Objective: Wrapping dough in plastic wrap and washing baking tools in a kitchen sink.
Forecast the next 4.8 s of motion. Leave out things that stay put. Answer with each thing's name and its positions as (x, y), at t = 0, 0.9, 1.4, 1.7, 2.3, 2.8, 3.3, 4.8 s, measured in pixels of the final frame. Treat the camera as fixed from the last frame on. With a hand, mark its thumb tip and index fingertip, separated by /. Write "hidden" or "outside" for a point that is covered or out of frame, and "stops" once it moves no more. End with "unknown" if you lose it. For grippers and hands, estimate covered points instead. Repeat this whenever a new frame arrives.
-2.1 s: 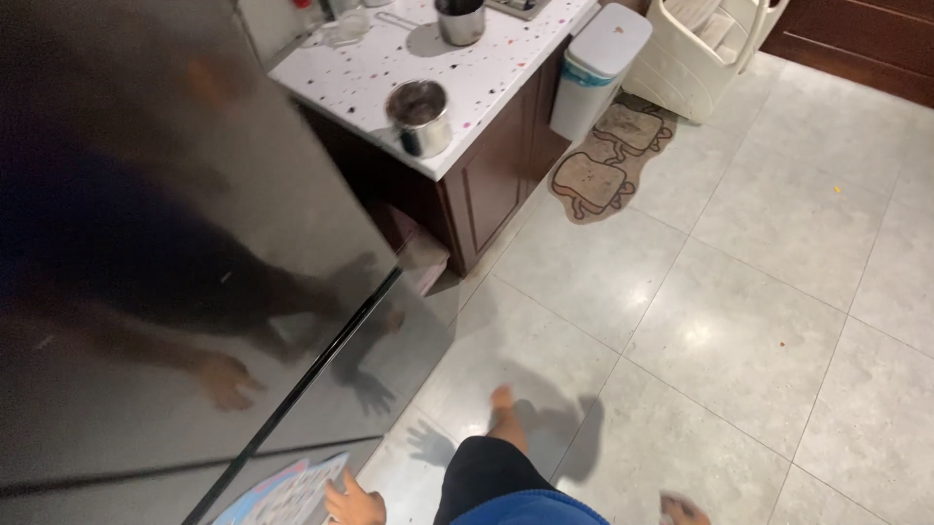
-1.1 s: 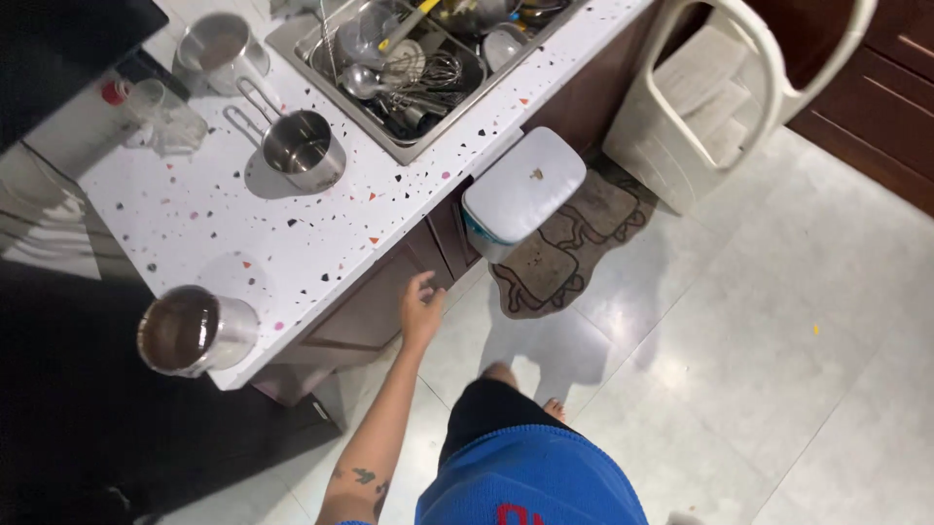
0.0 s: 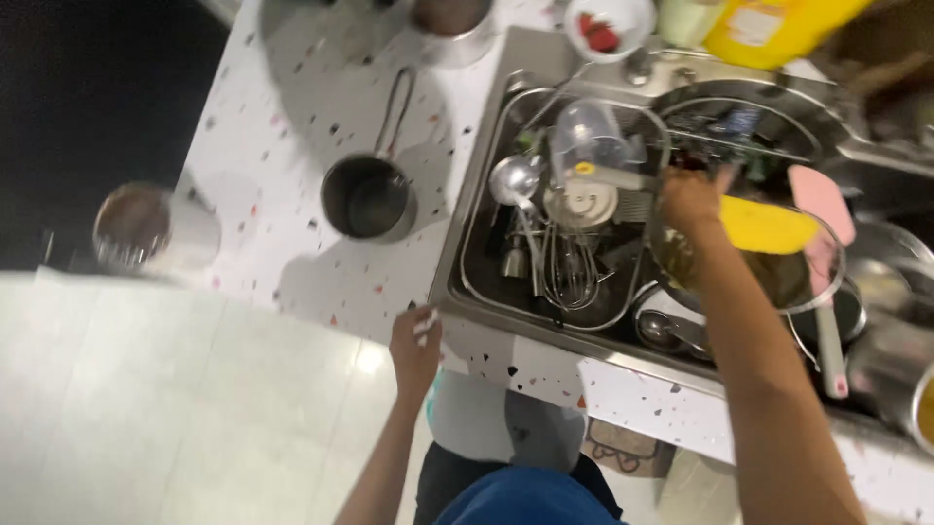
wire mesh basket of utensils: (566, 207) (566, 207) (582, 210) (602, 189) (500, 245) (401, 251) (378, 243) (367, 252)
steel mixing bowl with whisk: (744, 251) (716, 297) stops
left hand: (437, 320)/(432, 305) (443, 225)/(433, 212) (482, 249)/(466, 240) (485, 246)/(466, 233) (377, 273)/(372, 276) (289, 271)/(279, 273) (367, 298)/(340, 281) (805, 165)/(800, 169)
right hand: (673, 195)/(669, 175) (674, 183)/(699, 153) (656, 196)/(649, 197) (681, 186)/(675, 179) (593, 230)/(588, 231) (475, 247)/(477, 248) (887, 195)/outside (802, 194)/(787, 176)

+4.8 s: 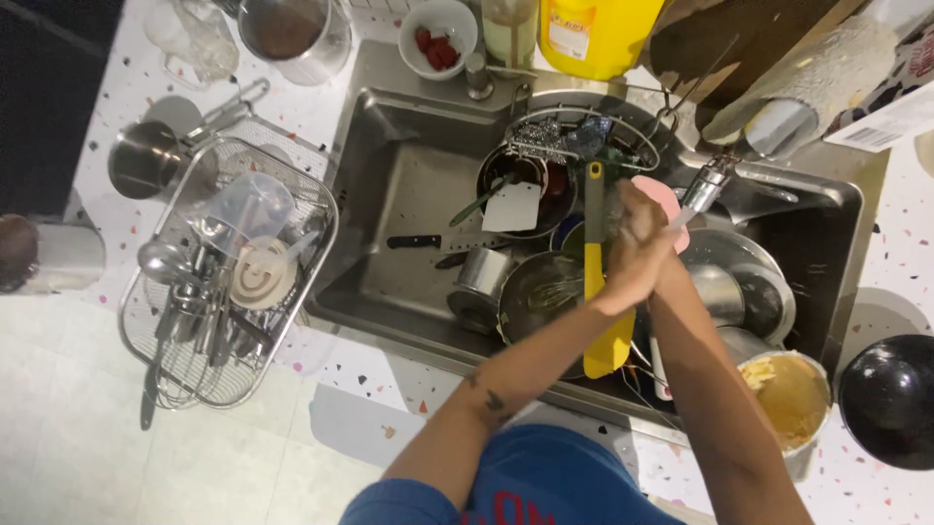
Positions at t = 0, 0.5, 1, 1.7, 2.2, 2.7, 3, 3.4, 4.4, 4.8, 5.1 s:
white plastic dough scraper: (512, 207) (512, 207) (512, 207) (525, 214) (512, 220) (459, 217) (430, 180) stops
small green spatula: (476, 206) (476, 206) (476, 206) (489, 204) (479, 209) (501, 192) (550, 200) (578, 231) (615, 219) (648, 152) (627, 206)
chocolate-smeared small bowl: (515, 175) (515, 175) (515, 175) (515, 175) (515, 175) (515, 175) (515, 175) (519, 180) (476, 293) (463, 397) (468, 388)
left hand: (619, 183)/(625, 185) (635, 213)/(641, 208) (522, 158)/(502, 159) (475, 222)/(477, 238) (467, 225)/(468, 240) (482, 224)/(481, 229) (509, 210)/(507, 226) (502, 197)/(492, 197) (440, 312)/(434, 297) (430, 417)/(422, 398) (434, 412)/(425, 394)
right hand: (630, 209)/(624, 189) (636, 215)/(639, 223) (617, 247)/(616, 238) (527, 216)/(552, 215) (518, 237)/(541, 233) (501, 217)/(491, 224) (539, 223)/(533, 228) (587, 274)/(582, 281) (661, 228)/(673, 200) (699, 162)/(717, 167) unknown

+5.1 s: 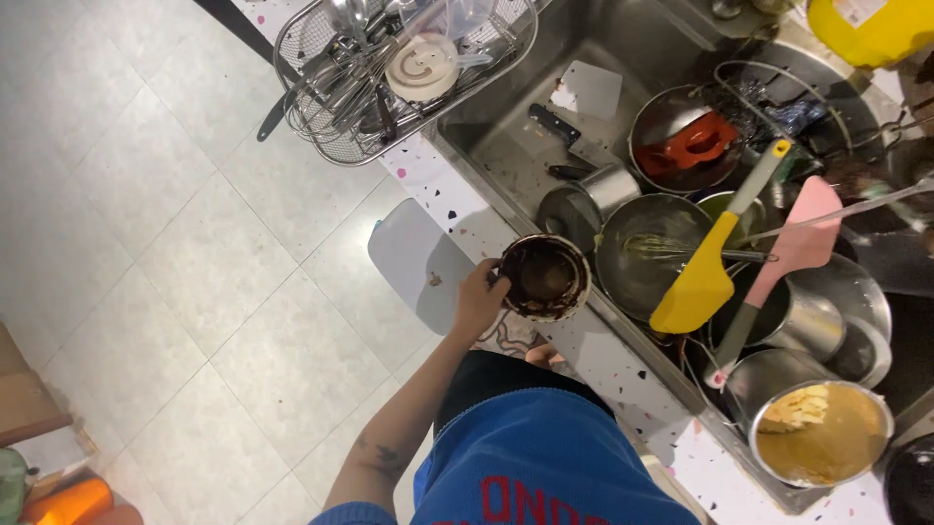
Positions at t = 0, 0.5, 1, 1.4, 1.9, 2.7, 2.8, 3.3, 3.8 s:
small green spatula: (775, 211) (688, 279) (614, 263) (611, 256) (493, 230) (412, 302) (415, 300) (420, 277) (423, 284)
chocolate-smeared small bowl: (544, 277) (544, 280) (560, 279) (562, 275) (456, 262) (397, 261) (406, 264) (413, 285) (413, 300)
light grey trash bin lid: (422, 262) (422, 262) (405, 262) (379, 273) (303, 299) (19, 294) stops
left hand: (503, 279)/(500, 263) (501, 281)/(504, 265) (472, 310)/(478, 291) (473, 321)/(473, 303) (412, 296)/(424, 285) (356, 230)/(403, 230) (368, 233)/(411, 235) (381, 240)/(427, 257) (386, 249)/(428, 264)

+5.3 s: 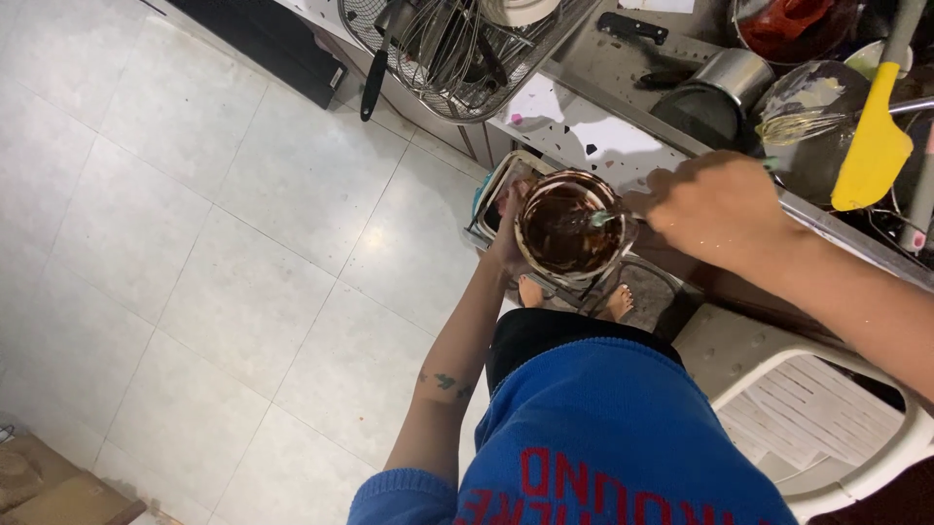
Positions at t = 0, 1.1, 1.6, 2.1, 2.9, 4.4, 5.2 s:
small green spatula: (601, 217) (600, 215) (638, 190) (620, 193) (599, 219) (590, 215) (558, 207)
chocolate-smeared small bowl: (571, 225) (570, 221) (573, 214) (580, 226) (580, 218) (541, 197) (485, 230)
left hand: (512, 188)/(565, 195) (518, 179)/(565, 188) (515, 181)/(558, 180) (537, 185)/(562, 193) (526, 174)/(571, 188) (503, 168)/(519, 164) (427, 237)/(475, 222)
right hand: (667, 217)/(685, 219) (669, 235)/(676, 225) (674, 208)/(732, 222) (676, 215)/(703, 215) (666, 211)/(647, 199) (645, 223)/(641, 216) (592, 242)/(582, 222)

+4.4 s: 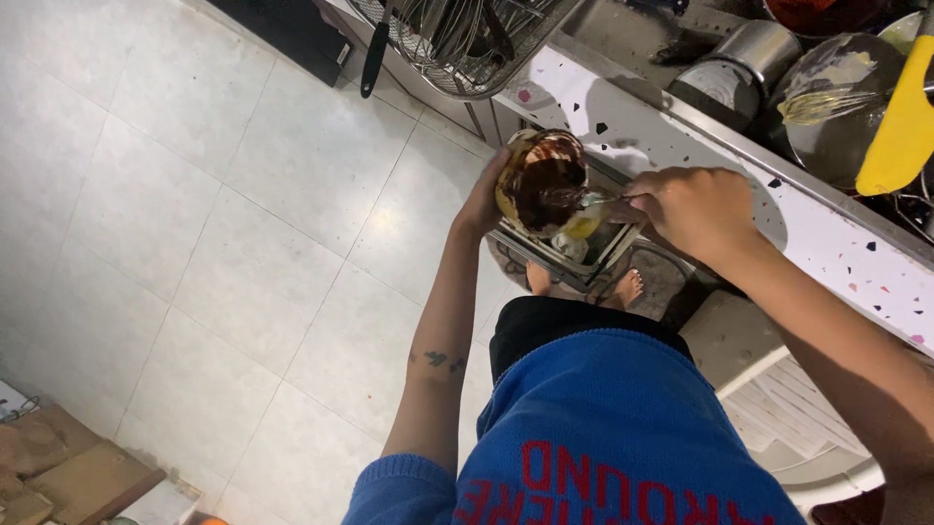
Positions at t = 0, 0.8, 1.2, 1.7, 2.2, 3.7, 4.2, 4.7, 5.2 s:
small green spatula: (591, 200) (562, 191) (569, 188) (604, 230) (601, 233) (544, 216) (561, 233) (572, 225) (566, 220)
chocolate-smeared small bowl: (541, 181) (485, 215) (496, 221) (561, 188) (624, 156) (647, 131) stops
left hand: (503, 150)/(521, 146) (427, 221)/(477, 206) (439, 233)/(493, 212) (492, 191)/(549, 175) (568, 152)/(604, 147) (546, 234)/(560, 241) (567, 257)/(587, 264) (583, 248)/(604, 251) (576, 248)/(585, 248)
right hand: (648, 208)/(644, 201) (596, 228)/(587, 206) (600, 225)/(592, 205) (602, 234)/(599, 217) (600, 239)/(599, 227) (685, 186)/(658, 189) outside outside unknown

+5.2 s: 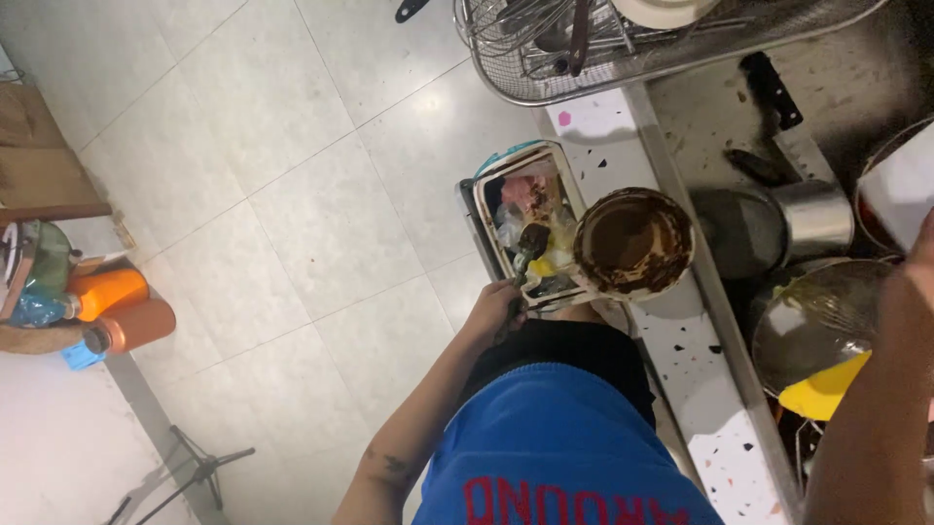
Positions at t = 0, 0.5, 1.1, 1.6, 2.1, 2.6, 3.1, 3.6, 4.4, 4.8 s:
white plastic dough scraper: hidden hidden (536, 243) (502, 258) (525, 234) (519, 247) (560, 279) (507, 278) (511, 254) (485, 253)
small green spatula: (525, 260) (509, 262) (497, 268) (494, 257) (484, 243) (487, 245) (472, 238) (486, 253) (487, 239) (484, 239)
left hand: (516, 289)/(524, 295) (495, 279)/(498, 289) (477, 288)/(484, 293) (481, 275)/(481, 284) (467, 266)/(473, 275) (463, 264)/(479, 269) (449, 264)/(451, 273) (463, 280)/(467, 268) (467, 268)/(468, 279) (464, 264)/(462, 277)

